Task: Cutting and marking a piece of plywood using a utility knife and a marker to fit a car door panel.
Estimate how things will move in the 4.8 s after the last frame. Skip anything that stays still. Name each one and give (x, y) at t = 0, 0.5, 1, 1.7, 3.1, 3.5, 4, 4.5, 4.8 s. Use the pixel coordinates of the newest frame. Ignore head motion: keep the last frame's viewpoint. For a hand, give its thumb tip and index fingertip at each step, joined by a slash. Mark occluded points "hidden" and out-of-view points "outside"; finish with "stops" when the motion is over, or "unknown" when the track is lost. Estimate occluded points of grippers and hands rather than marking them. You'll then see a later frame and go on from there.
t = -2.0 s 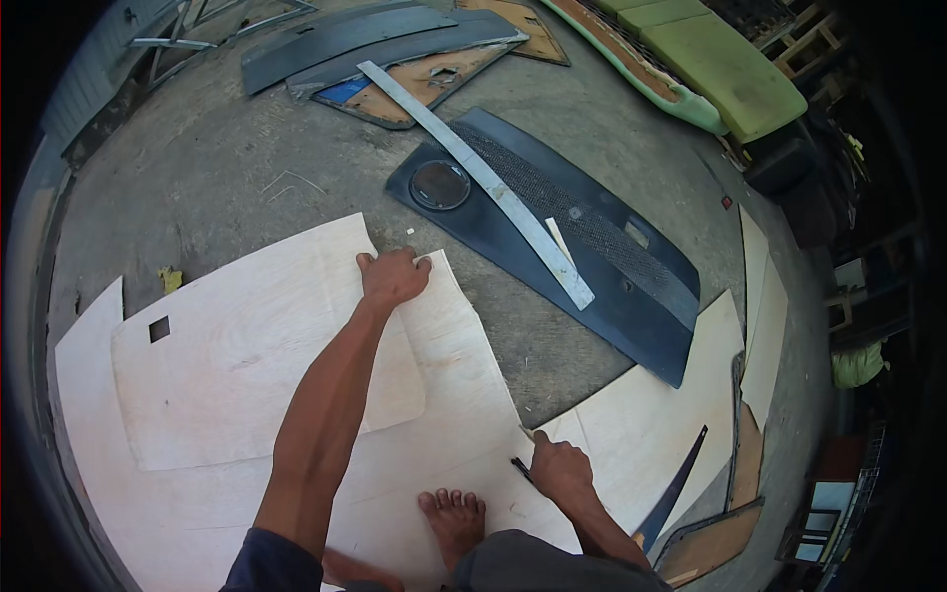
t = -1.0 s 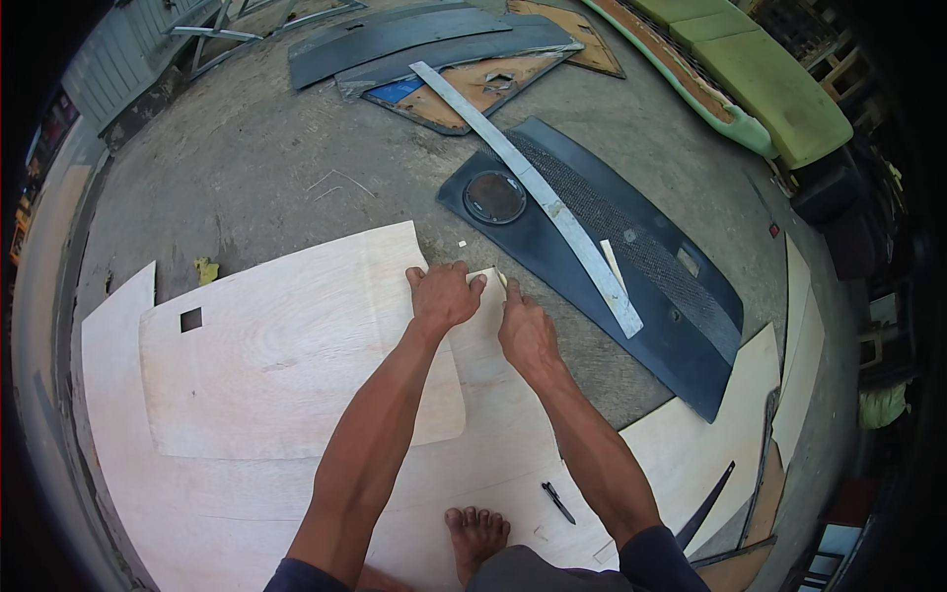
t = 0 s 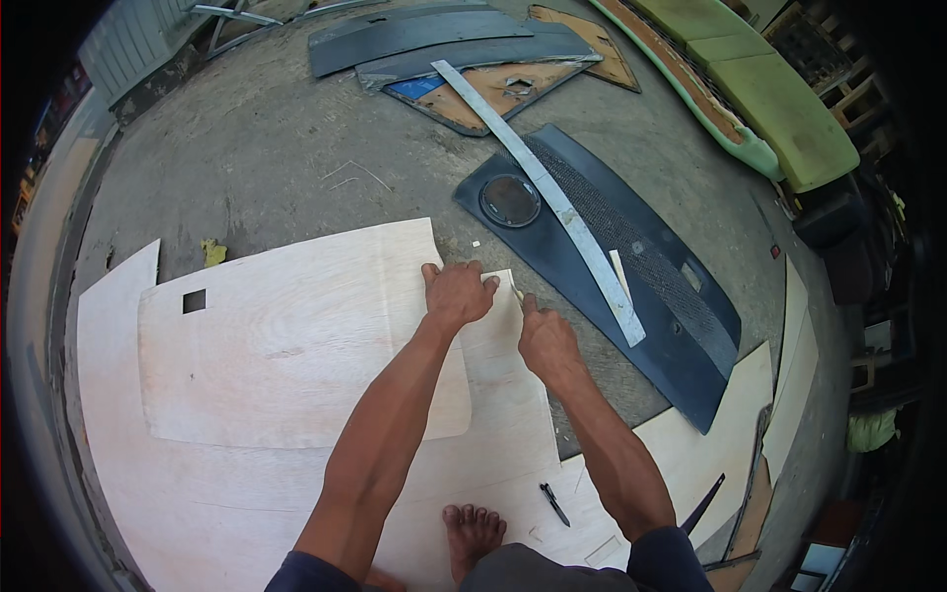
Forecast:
yellow utility knife: (519, 296) (525, 313) (528, 321) (528, 324) (552, 327) (531, 298) stops
left hand: (493, 280)/(474, 277) (492, 281)/(474, 277) (490, 281)/(473, 279) (490, 283)/(472, 280) (497, 280)/(473, 278) (503, 281)/(472, 279) (508, 280)/(497, 272) (508, 280)/(489, 277) (508, 280)/(487, 270)
right hand: (531, 321)/(532, 306) (541, 333)/(539, 315) (546, 338)/(543, 320) (539, 345)/(539, 322) (546, 339)/(552, 325) (517, 319)/(521, 321) (518, 309)/(524, 321) (516, 307)/(517, 323) (516, 310)/(516, 326)

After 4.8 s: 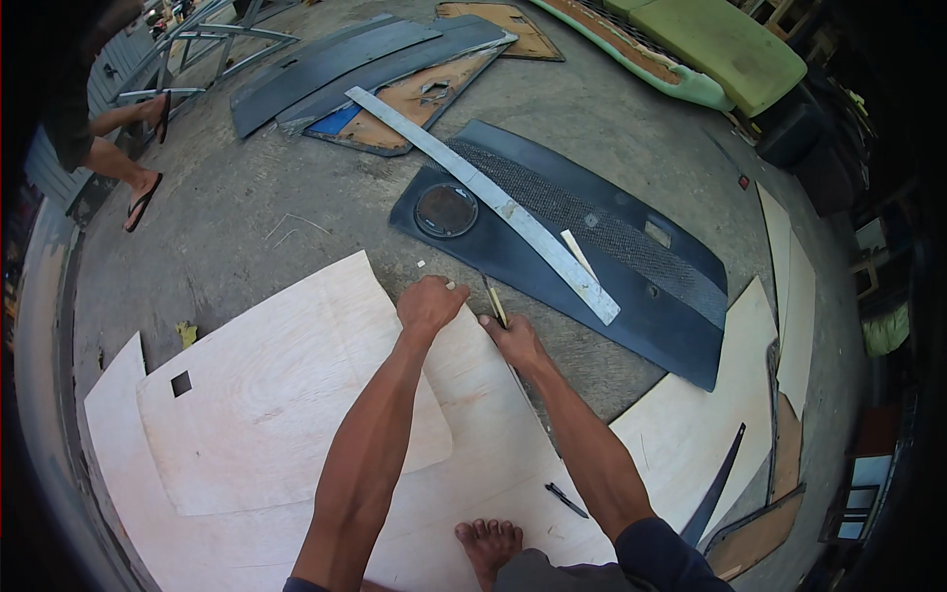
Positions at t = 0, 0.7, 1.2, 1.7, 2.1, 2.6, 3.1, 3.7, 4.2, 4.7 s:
yellow utility knife: (496, 305) (589, 361) (490, 296) (510, 305) (536, 321) (504, 347) (501, 343) (496, 340) stops
thin plywood sliver: (521, 385) (649, 372) stops
short thin plywood sliver: hidden hidden hidden (495, 285) (528, 305) stops
left hand: (464, 291)/(444, 285) (454, 288)/(437, 279) (460, 286)/(442, 279) (463, 287)/(455, 275) (455, 302)/(445, 281) (452, 314)/(439, 281) stops
right hand: (481, 319)/(487, 333) (584, 372)/(587, 368) (470, 315)/(475, 323) (499, 313)/(500, 319) (528, 335)/(541, 335) (514, 349)/(516, 364) (508, 347)/(508, 364) (507, 348)/(502, 356) (503, 345)/(508, 363) (510, 347)/(513, 358)

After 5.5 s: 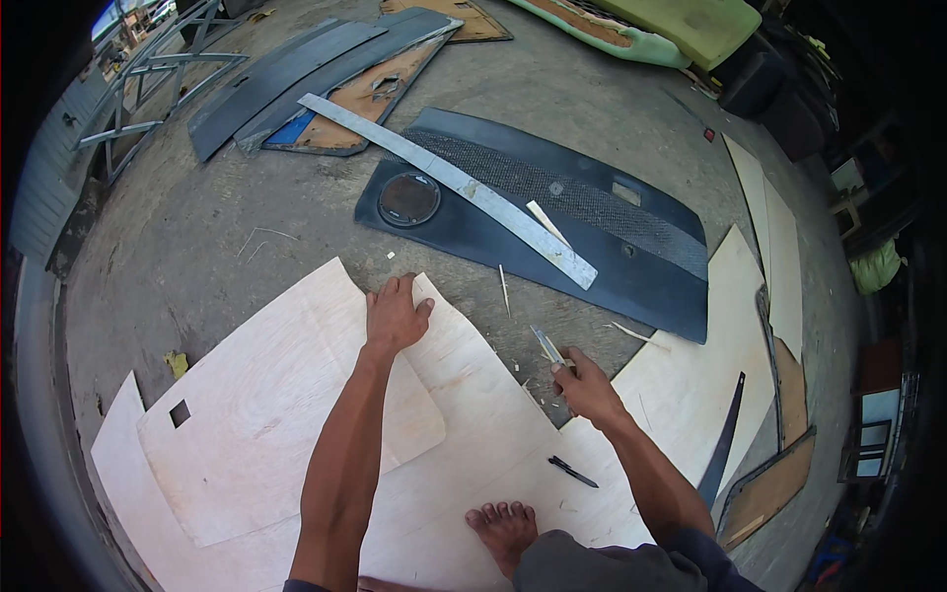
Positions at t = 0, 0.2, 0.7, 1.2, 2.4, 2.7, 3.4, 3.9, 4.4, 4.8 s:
yellow utility knife: (550, 351) (557, 397) (540, 405) (555, 431) (586, 428) (593, 426) (593, 425) (577, 436) (571, 428) (556, 416)
cut plywood panel with square hole: (287, 408) (287, 408) (287, 408) (287, 408) (287, 408) (287, 408) (287, 408) (287, 408) (286, 416) (347, 428)
left hand: (427, 302)/(409, 276) (436, 295)/(409, 278) (441, 290)/(402, 279) (441, 291)/(401, 277) (448, 319)/(432, 290) (525, 415)/(525, 391) (547, 495)/(537, 488) (511, 464)/(504, 439) (369, 444)/(350, 413) (449, 459)/(421, 427)
right hand: (557, 366)/(557, 354) (561, 411)/(564, 394) (547, 424)/(556, 414) (568, 458)/(571, 437) (588, 447)/(593, 441) (595, 447)/(601, 441) (596, 445)/(600, 439) (584, 451)/(587, 447) (577, 445)/(580, 440) (552, 432)/(560, 429)

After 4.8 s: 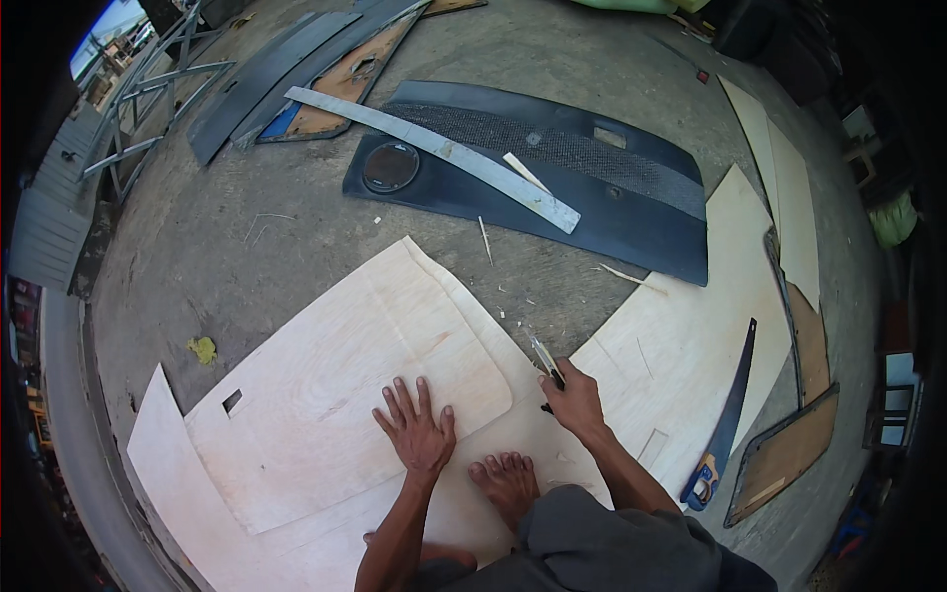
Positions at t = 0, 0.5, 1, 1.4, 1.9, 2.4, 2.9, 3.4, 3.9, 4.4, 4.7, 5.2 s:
yellow utility knife: (547, 363) (537, 366) (537, 365) (556, 356) (547, 357) (546, 359) (583, 350) (568, 361) (628, 341) (610, 420) (611, 416) (603, 438)
cut plywood panel with square hole: (352, 388) (371, 397) (371, 394) (379, 389) (382, 390) (379, 391) (390, 387) (413, 393) (425, 392) (478, 410) (488, 409) (485, 419)
left hand: (446, 411)/(418, 380) (470, 405)/(442, 376) (448, 462)/(440, 425) (448, 459)/(441, 424) (450, 456)/(442, 422) (447, 457)/(441, 421) (432, 446)/(470, 391) (446, 467)/(488, 388) (436, 482)/(502, 407) (460, 515)/(526, 439) (486, 515)/(531, 448) (492, 532)/(518, 465)
right hand: (544, 379)/(553, 376) (529, 385)/(538, 383) (529, 377)/(537, 378) (542, 371)/(539, 374) (534, 374)/(534, 370) (533, 374)/(533, 372) (582, 367)/(582, 356) (584, 379)/(587, 346) (625, 359)/(626, 328) (610, 434)/(622, 399) (613, 418)/(627, 390) (604, 445)/(615, 413)

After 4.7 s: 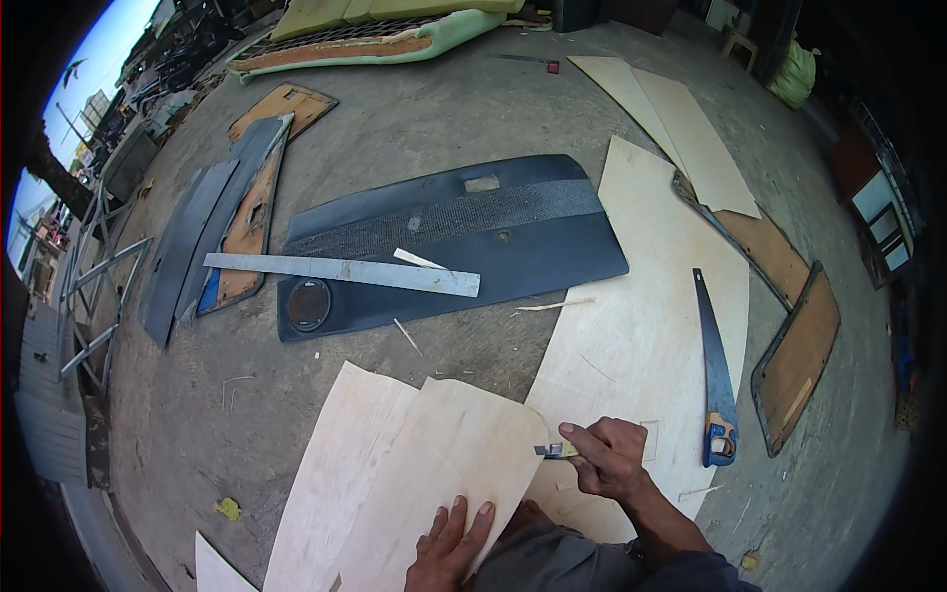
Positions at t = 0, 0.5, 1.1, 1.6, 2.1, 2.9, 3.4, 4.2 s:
yellow utility knife: (561, 450) (556, 474) (590, 411) (558, 472) (565, 456) (568, 469) (573, 456) (572, 461)
cut plywood panel with square hole: (438, 490) (441, 497) (436, 502) (436, 499) (440, 512) (440, 505) (438, 504) (446, 521)
left hand: (481, 569)/(488, 507) (494, 581)/(485, 523) (484, 580)/(477, 526) (483, 584)/(480, 530) (481, 581)/(491, 528) (481, 589)/(489, 540) (470, 587)/(487, 542) (489, 584)/(498, 540)
right hand: (568, 449)/(561, 425) (563, 478)/(555, 451) (596, 421)/(590, 397) (562, 476)/(552, 452) (571, 454)/(563, 431) (570, 474)/(557, 453) (578, 460)/(563, 439) (573, 468)/(563, 449)

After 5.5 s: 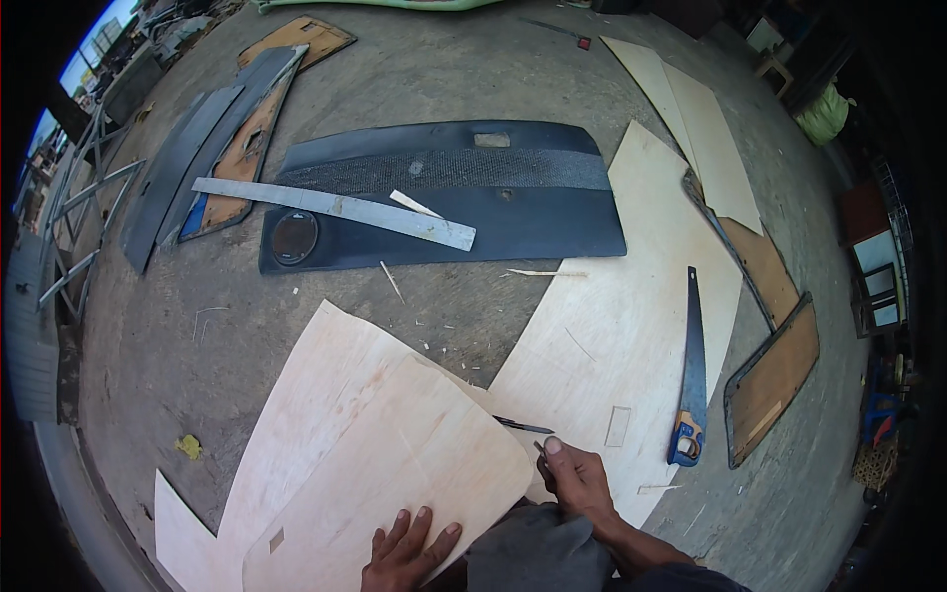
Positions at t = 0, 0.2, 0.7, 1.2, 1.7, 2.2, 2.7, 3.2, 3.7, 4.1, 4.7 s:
yellow utility knife: (542, 451) (531, 450) (549, 455) (537, 481) (532, 478) (533, 458) (556, 432) (486, 402) (471, 402) (476, 402) (486, 403)
cut plywood panel with square hole: (392, 482) (392, 484) (388, 483) (386, 481) (387, 483) (386, 483) (370, 460) (345, 440) (345, 440) (351, 438) (351, 435)
left hand: (450, 574)/(452, 524) (449, 575)/(455, 526) (444, 573)/(449, 524) (448, 572)/(450, 524) (435, 572)/(452, 520) (430, 569)/(453, 516) (429, 538)/(451, 495) (406, 463)/(395, 433) (276, 429)/(259, 416) (276, 423)/(262, 412) (291, 392)/(278, 381)
right hand: (551, 441)/(546, 481) (540, 441)/(534, 472) (553, 450)/(553, 491) (542, 467)/(540, 495) (534, 471)/(535, 491) (536, 456)/(539, 474) (555, 428)/(546, 458) (472, 412)/(487, 392) (464, 417)/(470, 391) (465, 412)/(469, 391) (472, 411)/(479, 395)

